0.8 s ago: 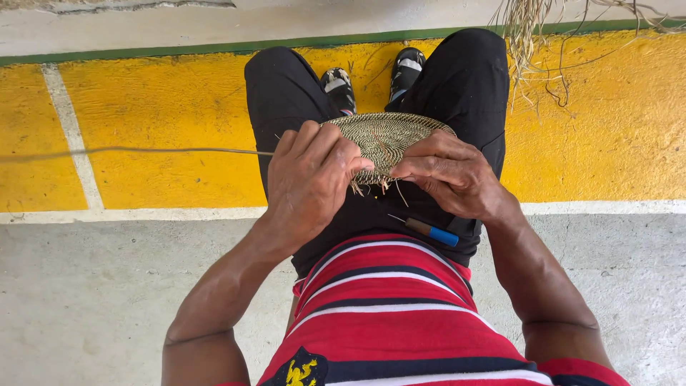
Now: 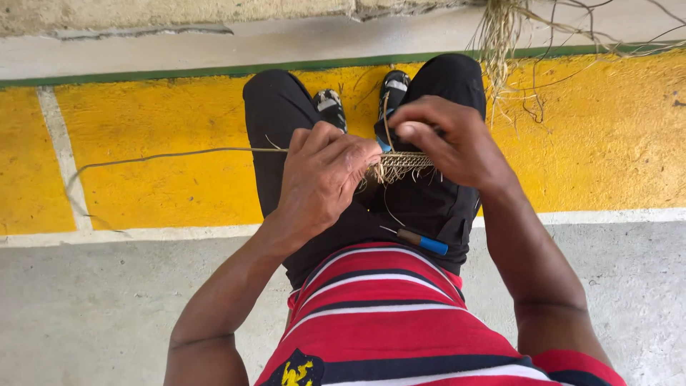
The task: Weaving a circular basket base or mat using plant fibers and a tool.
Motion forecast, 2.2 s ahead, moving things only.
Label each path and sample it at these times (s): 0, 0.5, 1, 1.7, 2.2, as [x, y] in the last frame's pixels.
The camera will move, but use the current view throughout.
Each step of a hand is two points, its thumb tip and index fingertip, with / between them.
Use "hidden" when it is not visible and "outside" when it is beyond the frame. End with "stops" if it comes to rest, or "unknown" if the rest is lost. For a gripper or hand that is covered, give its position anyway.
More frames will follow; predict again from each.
round woven fiber mat: [386, 163] [379, 150] [369, 146] [373, 150] [387, 170]
left hand: [372, 170]/[379, 154] [366, 138]/[379, 123] [371, 125]/[394, 106] [374, 129]/[396, 109] [380, 169]/[382, 157]
right hand: [404, 135]/[401, 124] [410, 115]/[403, 124] [401, 139]/[412, 130] [393, 131]/[407, 126] [397, 156]/[396, 146]

